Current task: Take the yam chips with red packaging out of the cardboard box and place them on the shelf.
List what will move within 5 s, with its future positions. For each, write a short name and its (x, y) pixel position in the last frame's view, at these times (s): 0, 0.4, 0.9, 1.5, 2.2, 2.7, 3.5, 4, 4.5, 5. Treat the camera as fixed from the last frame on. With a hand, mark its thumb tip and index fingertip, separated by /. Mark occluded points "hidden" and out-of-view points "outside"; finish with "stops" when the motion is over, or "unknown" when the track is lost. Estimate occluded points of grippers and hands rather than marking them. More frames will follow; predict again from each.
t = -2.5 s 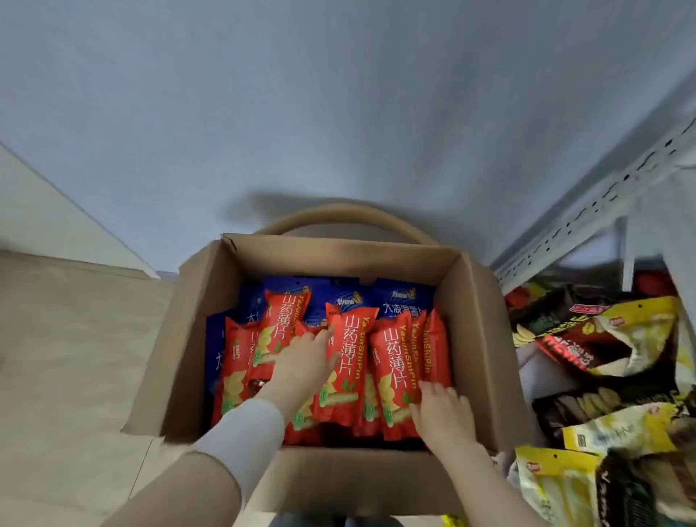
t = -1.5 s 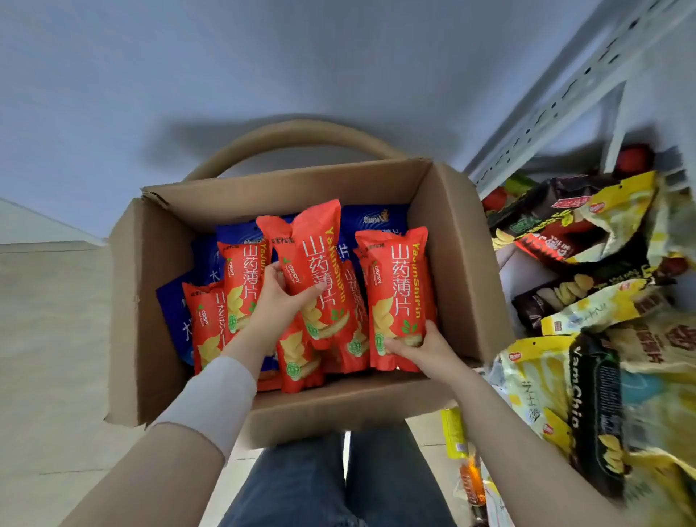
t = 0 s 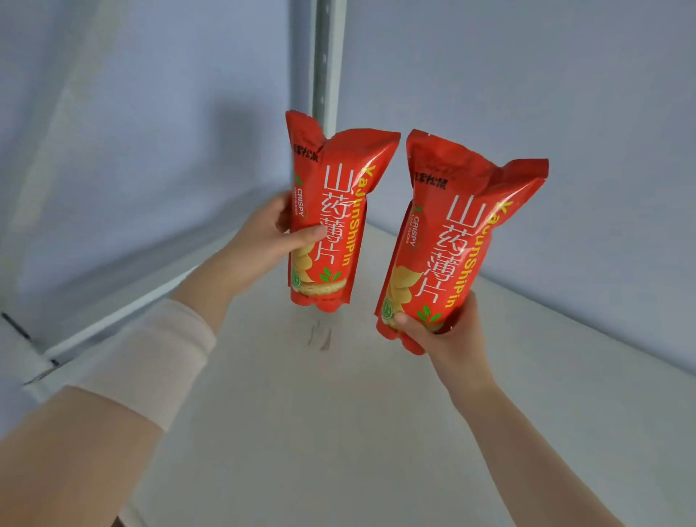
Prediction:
red yam chip bag: (332, 217) (352, 182) (364, 178) (384, 142) stops
red yam chip bag: (446, 244) (431, 196) (432, 192) (417, 192) stops
red yam chip bag: outside outside outside outside outside outside outside hidden hidden (213, 472)
red yam chip bag: outside outside outside outside outside outside outside outside hidden (513, 511)
left hand: (335, 230)/(323, 196) (352, 183)/(343, 159) (354, 183)/(350, 158) (334, 196)/(323, 160) outside unknown
right hand: (394, 317)/(435, 284) (384, 245)/(421, 222) (389, 241)/(425, 222) (404, 258)/(440, 230) outside outside outside unknown

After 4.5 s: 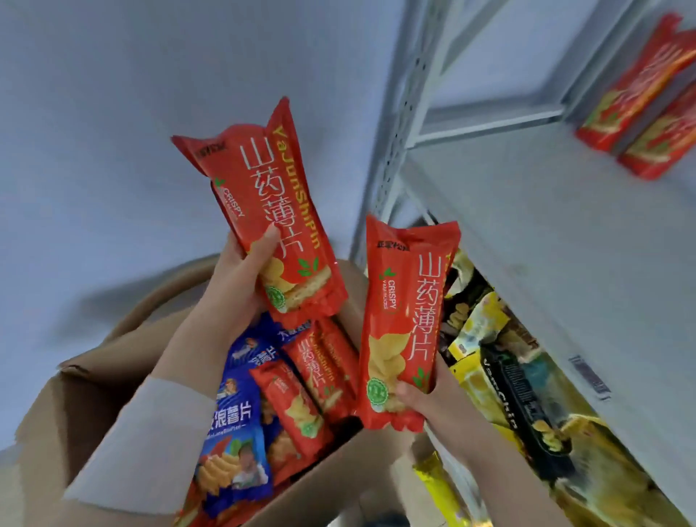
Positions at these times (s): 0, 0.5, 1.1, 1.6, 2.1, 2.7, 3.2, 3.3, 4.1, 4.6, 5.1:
red yam chip bag: (272, 217) (641, 138) (630, 83) (621, 90) (628, 86) (626, 93) stops
red yam chip bag: (402, 324) outside outside outside outside (673, 130) stops
red yam chip bag: (176, 495) (176, 495) (176, 495) (176, 495) (176, 495) (176, 495) (176, 495) (176, 495) (176, 495) (182, 486) (164, 449)
red yam chip bag: (291, 407) (291, 407) (291, 407) (291, 407) (291, 407) (291, 407) (291, 407) (291, 407) (291, 407) (281, 419) (270, 401)
left hand: (286, 229)/(274, 214) (676, 161)/(621, 123) (620, 103)/(616, 81) (607, 114)/(609, 92) (626, 97)/(613, 90) (588, 111)/(585, 87) (388, 236)/(391, 210) (340, 280)/(339, 249) (183, 465)/(126, 478) (193, 482)/(151, 502) (182, 447)/(151, 446)
right hand: (390, 400)/(392, 341) (692, 295)/(682, 273) (619, 168)/(664, 151) (614, 164)/(668, 153) (615, 166)/(669, 159) (618, 182)/(661, 166) (437, 249)/(439, 217) (392, 287)/(393, 252) (291, 411)/(306, 390) (272, 437)/(302, 424) (265, 420)/(283, 406)

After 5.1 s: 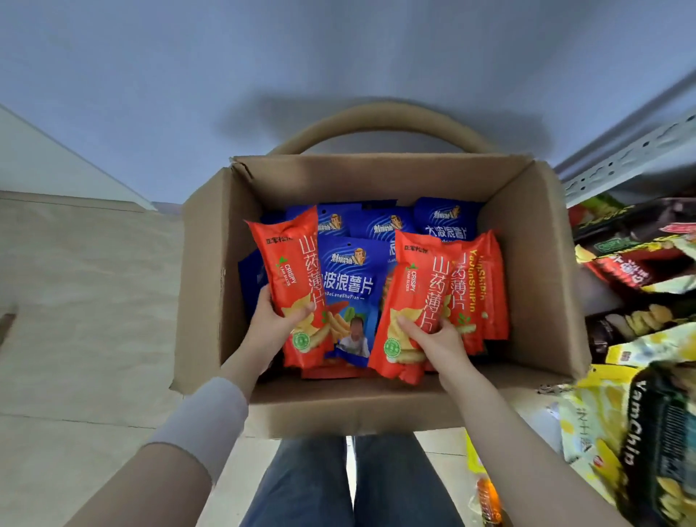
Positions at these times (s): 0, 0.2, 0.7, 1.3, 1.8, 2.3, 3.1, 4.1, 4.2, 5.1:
red yam chip bag: (296, 288) (340, 240) outside outside outside outside outside stops
red yam chip bag: (415, 306) (473, 322) outside hidden outside outside hidden hidden hidden hidden
red yam chip bag: (465, 296) (465, 296) (465, 296) (465, 296) (465, 296) (465, 296) (465, 296) (459, 293) (457, 292) (397, 270)
red yam chip bag: (492, 286) (492, 286) (492, 286) (492, 286) (492, 286) (492, 286) (492, 286) (491, 282) (486, 281) (473, 264)
left hand: (316, 300)/(286, 279) (360, 268)/(343, 238) unknown
right hand: (398, 319)/(413, 312) (444, 327)/(459, 316) outside outside outside outside outside (498, 309)/(517, 288) (496, 302)/(511, 285) (471, 300)/(509, 273)

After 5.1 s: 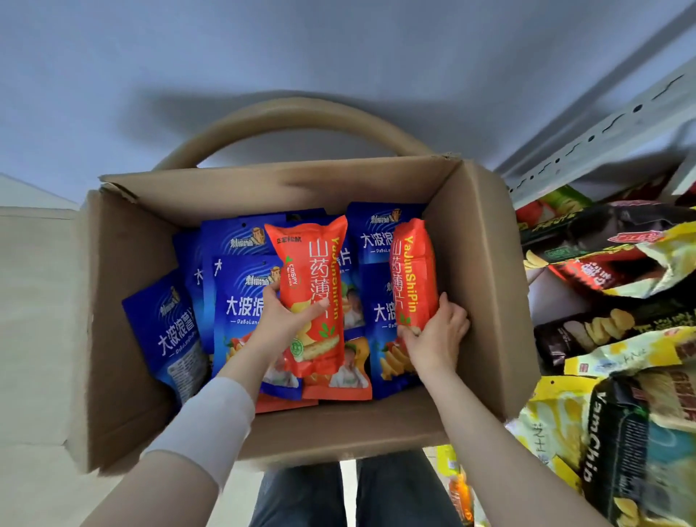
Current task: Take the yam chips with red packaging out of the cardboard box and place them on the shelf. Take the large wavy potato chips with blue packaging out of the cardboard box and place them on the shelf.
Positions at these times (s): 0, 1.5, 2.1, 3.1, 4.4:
blue wavy potato chip bag: (248, 321) (248, 321) (248, 321) (248, 321) (229, 334)
blue wavy potato chip bag: (348, 280) (348, 280) (348, 280) (348, 280) (310, 301)
right hand: (401, 325)/(444, 291) outside outside (420, 381)/(455, 307) (317, 305)/(339, 286)

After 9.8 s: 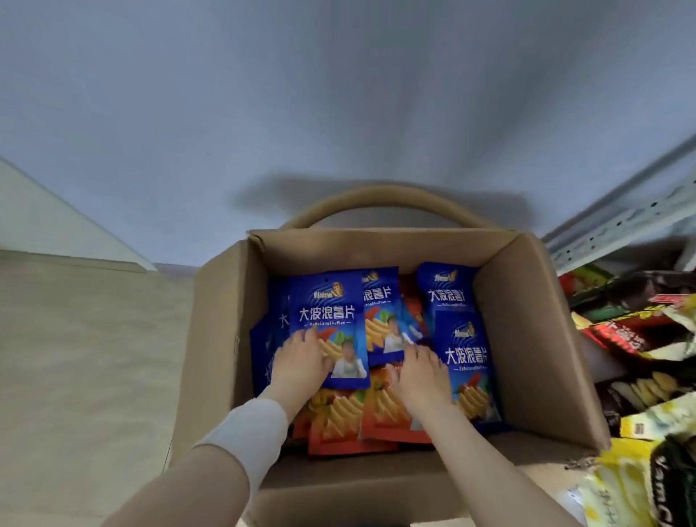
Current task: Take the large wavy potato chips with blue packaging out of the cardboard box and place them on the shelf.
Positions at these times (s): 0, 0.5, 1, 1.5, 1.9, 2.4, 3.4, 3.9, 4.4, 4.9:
blue wavy potato chip bag: (329, 326) (331, 327) (322, 326) (560, 326) hidden hidden hidden hidden hidden hidden
blue wavy potato chip bag: (384, 313) (382, 309) (403, 329) outside hidden hidden hidden hidden hidden hidden
left hand: (331, 352)/(314, 324) (329, 327)/(284, 323) (314, 325)/(309, 320) (495, 304)/(499, 288) unknown
right hand: (388, 360)/(407, 337) (381, 334)/(411, 324) (402, 359)/(407, 358) outside unknown

